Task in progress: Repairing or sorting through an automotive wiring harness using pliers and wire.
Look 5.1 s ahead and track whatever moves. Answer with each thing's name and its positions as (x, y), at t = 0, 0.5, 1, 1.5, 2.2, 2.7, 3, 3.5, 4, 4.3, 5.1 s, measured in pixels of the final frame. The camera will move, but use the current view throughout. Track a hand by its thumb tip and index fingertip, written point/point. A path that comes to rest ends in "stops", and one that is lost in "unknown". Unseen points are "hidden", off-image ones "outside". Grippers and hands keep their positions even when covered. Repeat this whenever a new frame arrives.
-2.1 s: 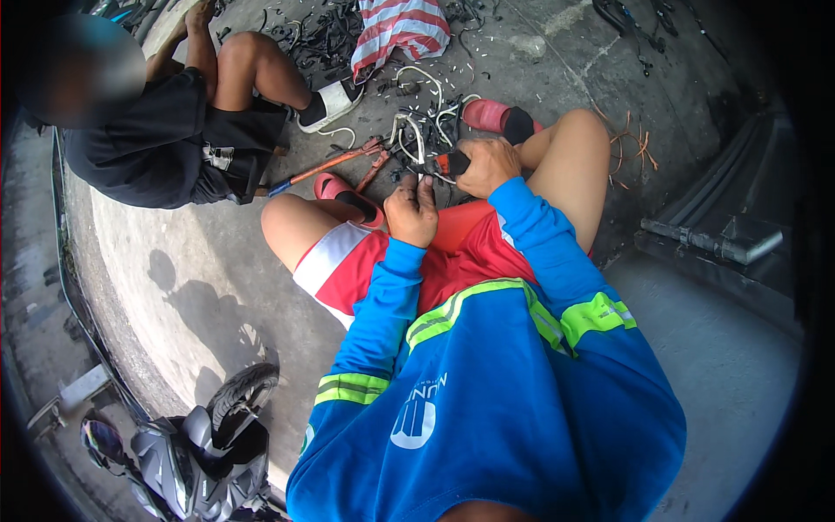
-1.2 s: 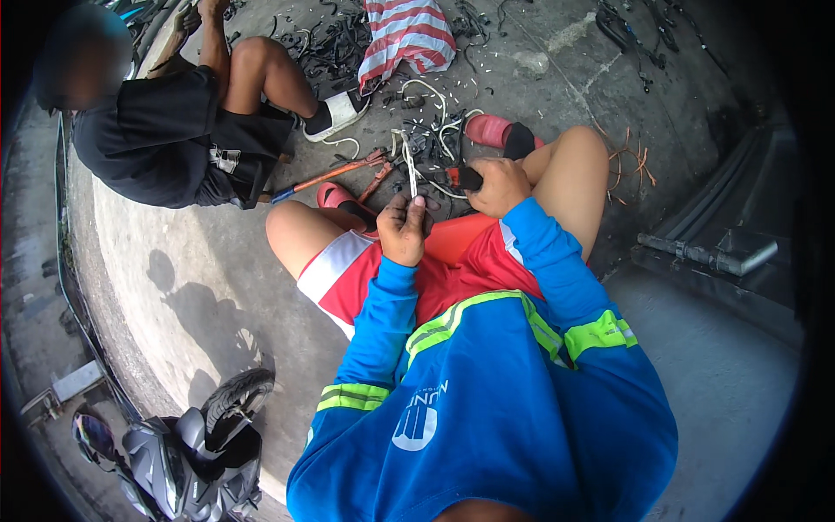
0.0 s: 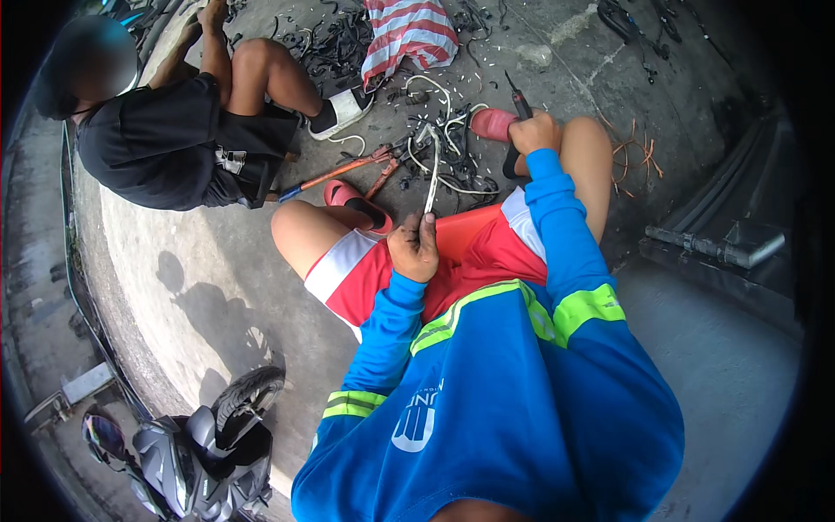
orange and black utility knife: (521, 103) (486, 181) (462, 185) (447, 178) (462, 182) (469, 174) (469, 155) (487, 175) (477, 182) (477, 174) (474, 154)
length of white cable: (434, 172) (434, 157) (438, 158) (412, 155) (414, 159) (426, 158) (421, 158) (438, 164) (442, 166) (437, 162) (450, 170)
left hand: (426, 215)/(429, 214) (427, 198)/(429, 196) (429, 201)/(430, 205) (418, 192)/(417, 190) (412, 197)/(414, 191) (422, 202)/(421, 194) (432, 215)/(429, 203) (427, 206)/(427, 199) (432, 207)/(429, 199) (431, 212)/(427, 201) (445, 208)/(452, 213)
right hand: (515, 122)/(519, 123) (516, 187)/(511, 175) (490, 193)/(489, 181) (464, 186)/(460, 171) (483, 189)/(481, 176) (496, 177)/(492, 168) (502, 147)/(502, 136) (522, 180)/(517, 169) (512, 183)/(509, 173) (511, 172)/(507, 164) (453, 173)/(454, 177)

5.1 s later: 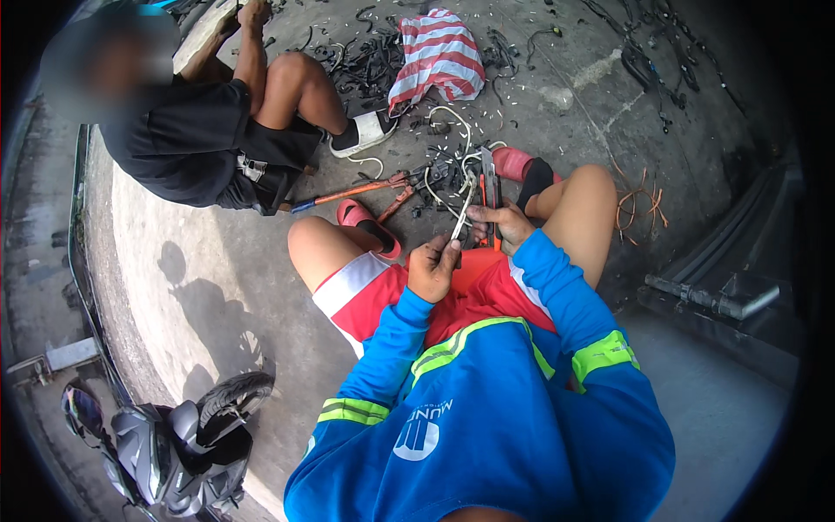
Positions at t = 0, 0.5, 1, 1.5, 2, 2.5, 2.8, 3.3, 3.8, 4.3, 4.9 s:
orange and black utility knife: (491, 193) (503, 184) (496, 203) (490, 187) (496, 188) (514, 180) (515, 183) (510, 181) (491, 190) (487, 225) (465, 216)
length of white cable: (466, 206) (487, 198) (512, 171) (468, 213) (477, 214) (487, 217) (491, 213) (465, 195) (418, 195) (433, 181) (428, 185)
left hand: (457, 242)/(463, 248) (470, 241)/(474, 257) (461, 239)/(455, 242) (461, 238)/(456, 249) (470, 244)/(466, 247) (463, 235)/(479, 255) (463, 237)/(478, 259) (454, 226)/(468, 243) (440, 227)/(445, 230) (447, 231)/(450, 244) (443, 233)/(437, 245)
right hand: (469, 209)/(469, 213) (479, 200)/(481, 200) (471, 211)/(483, 210) (468, 195)/(476, 204) (475, 198)/(482, 207) (495, 182)/(501, 189) (499, 180)/(503, 188) (494, 185)/(496, 192) (477, 201)/(481, 199) (488, 237)/(484, 215) (481, 220)/(475, 206)

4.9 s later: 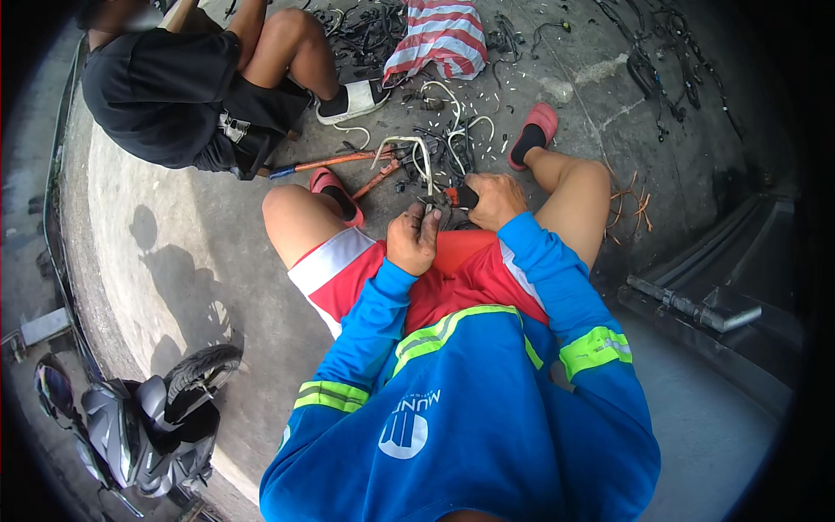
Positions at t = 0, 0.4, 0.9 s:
orange and black utility knife: (458, 196) (452, 164) (448, 177)
left hand: (437, 211)/(429, 223) (424, 185)/(421, 204) (436, 199)/(438, 201)
right hand: (475, 202)/(470, 187) (474, 175)/(472, 165) (469, 188)/(464, 170)

